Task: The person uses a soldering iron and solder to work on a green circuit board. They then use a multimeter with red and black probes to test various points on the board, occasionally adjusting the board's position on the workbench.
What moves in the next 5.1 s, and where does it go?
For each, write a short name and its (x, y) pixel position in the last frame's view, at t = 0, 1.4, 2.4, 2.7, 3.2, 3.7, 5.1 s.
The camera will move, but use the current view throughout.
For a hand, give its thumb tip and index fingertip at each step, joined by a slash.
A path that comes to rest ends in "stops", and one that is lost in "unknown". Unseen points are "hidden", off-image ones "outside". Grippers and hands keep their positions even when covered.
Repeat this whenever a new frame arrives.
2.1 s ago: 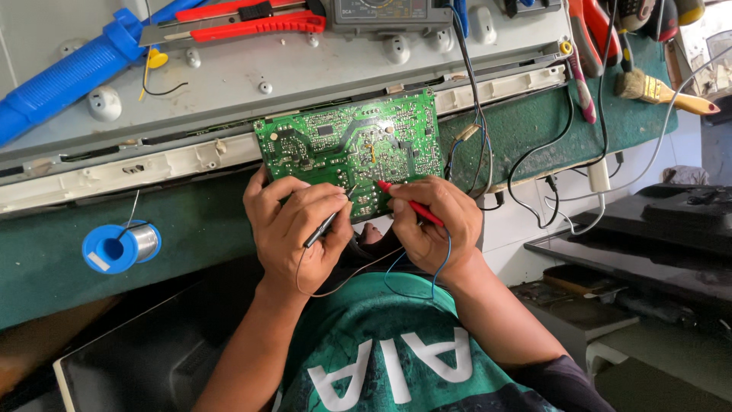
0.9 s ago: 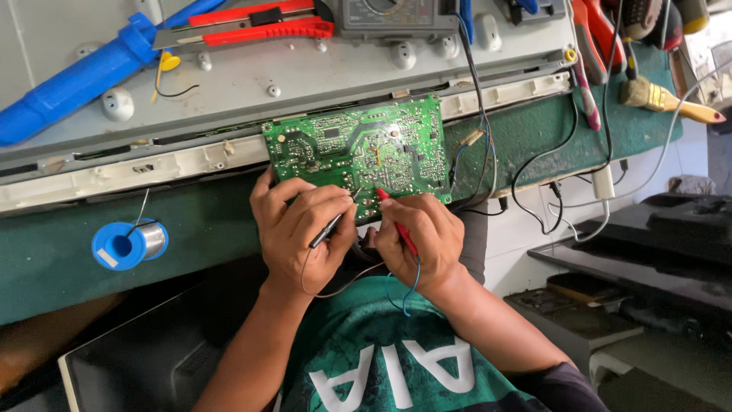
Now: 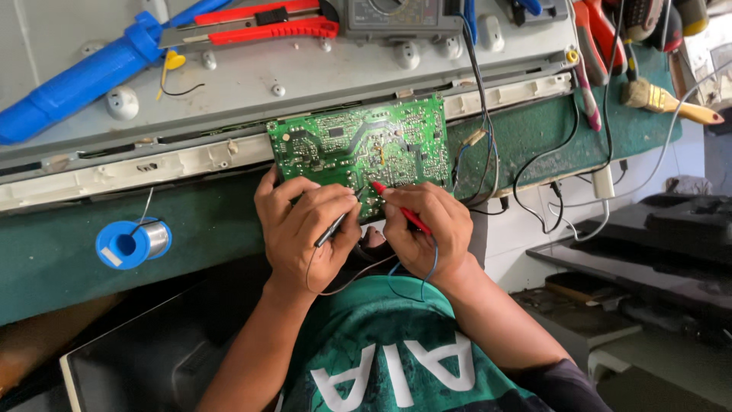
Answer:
red multimeter probe: (405, 212) (428, 162) (426, 164) (431, 163) (431, 163) (440, 175) (426, 200)
right hand: (390, 201)/(386, 200) (404, 160)/(394, 158) (404, 159)/(395, 156) (408, 158)/(399, 155) (410, 157)/(401, 155) (418, 168)/(409, 166) (407, 194)/(401, 185)

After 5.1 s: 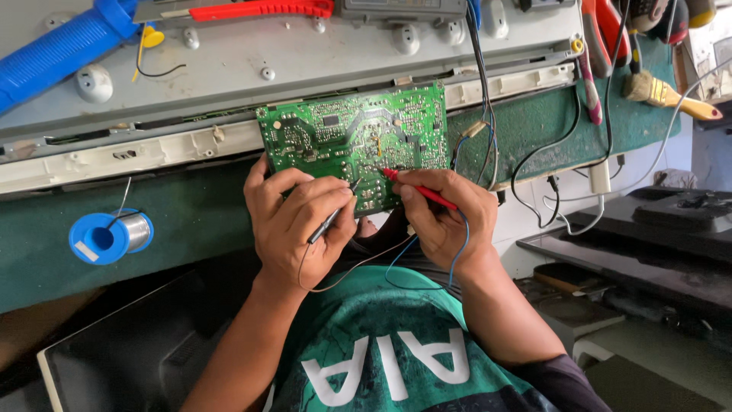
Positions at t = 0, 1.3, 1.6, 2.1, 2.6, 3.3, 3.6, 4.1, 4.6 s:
black multimeter probe: (327, 221) (326, 223) (327, 225) (328, 222) (326, 220) (287, 252) (228, 232) (222, 238) (255, 207)
red multimeter probe: (423, 191) (454, 216) (449, 214) (451, 216) (469, 214) (389, 249) (395, 220) (395, 220) hidden
pink and white toothbrush: (588, 80) (588, 80) (588, 80) (588, 80) (588, 80) (588, 80) (602, 37) (608, 80) (423, 164)
left hand: (353, 198)/(353, 196) (351, 197)/(348, 197) (351, 196)/(349, 197) (352, 195)/(349, 196) (351, 194)/(347, 196) (272, 290)/(271, 263) (259, 263)/(241, 248) (297, 242)/(251, 203) (340, 218)/(280, 181)
right hand: (405, 186)/(399, 176) (437, 206)/(438, 198) (431, 196)/(429, 194) (432, 195)/(429, 193) (455, 195)/(452, 191) (467, 259)/(435, 248) (615, 88)/(618, 83) (615, 146)/(613, 133) (463, 199)/(444, 192)

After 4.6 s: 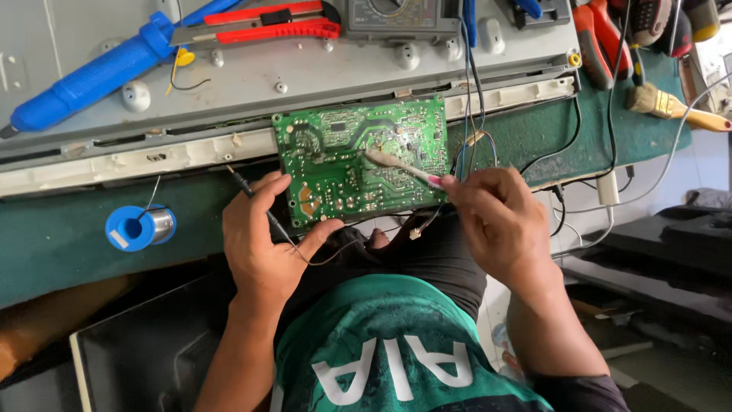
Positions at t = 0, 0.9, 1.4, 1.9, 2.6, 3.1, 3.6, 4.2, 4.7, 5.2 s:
green circuit board: (363, 160) (360, 166) (362, 166) (360, 178) (353, 162) outside outside outside outside outside
black multimeter probe: (261, 206) (258, 215) (260, 215) (256, 233) (232, 235) outside (77, 22) (71, 2) outside (48, 0)
pink and white toothbrush: (419, 174) (396, 200) (618, 70) (594, 75) stops
left hand: (338, 220)/(284, 183) (338, 224)/(288, 189) (338, 224)/(288, 190) (332, 227)/(276, 200) (280, 219)/(220, 184) outside (120, 21)/outside outside outside (114, 0)/outside
right hand: (454, 206)/(435, 199) (432, 225)/(428, 231) (610, 120)/(620, 101) (450, 181)/(453, 166) (458, 161)/(458, 149) outside outside outside outside outside

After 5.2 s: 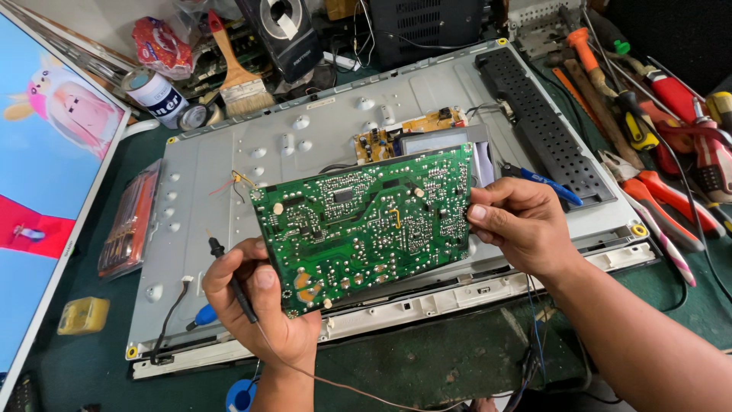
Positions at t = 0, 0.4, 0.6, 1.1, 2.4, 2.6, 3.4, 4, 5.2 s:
left hand: (265, 277)/(240, 256) (267, 271)/(243, 252) (269, 272)/(245, 252) (275, 275)/(251, 260) (274, 282)/(247, 270) (270, 280)/(247, 266) (261, 278)/(237, 262) (260, 284)/(236, 267) (261, 292)/(236, 276)

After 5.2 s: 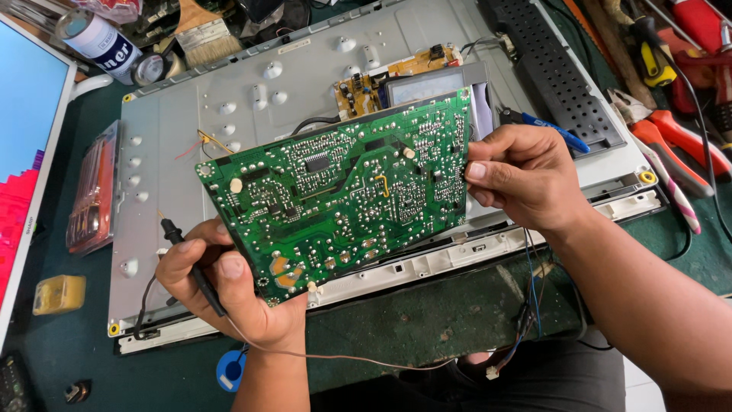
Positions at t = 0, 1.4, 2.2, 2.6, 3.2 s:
green circuit board: (345, 195) (345, 192) (344, 193) (345, 192) (354, 169)
black multimeter probe: (196, 271) (196, 270) (197, 269) (198, 268) (207, 252)
left hand: (232, 267)/(200, 250) (229, 265)/(199, 249) (233, 260)/(202, 242) (234, 259)/(203, 242) (238, 232)/(208, 227)
right hand: (473, 174)/(472, 160) (473, 172)/(473, 159) (472, 171)/(472, 158) (473, 170)/(471, 157) (478, 172)/(486, 149)

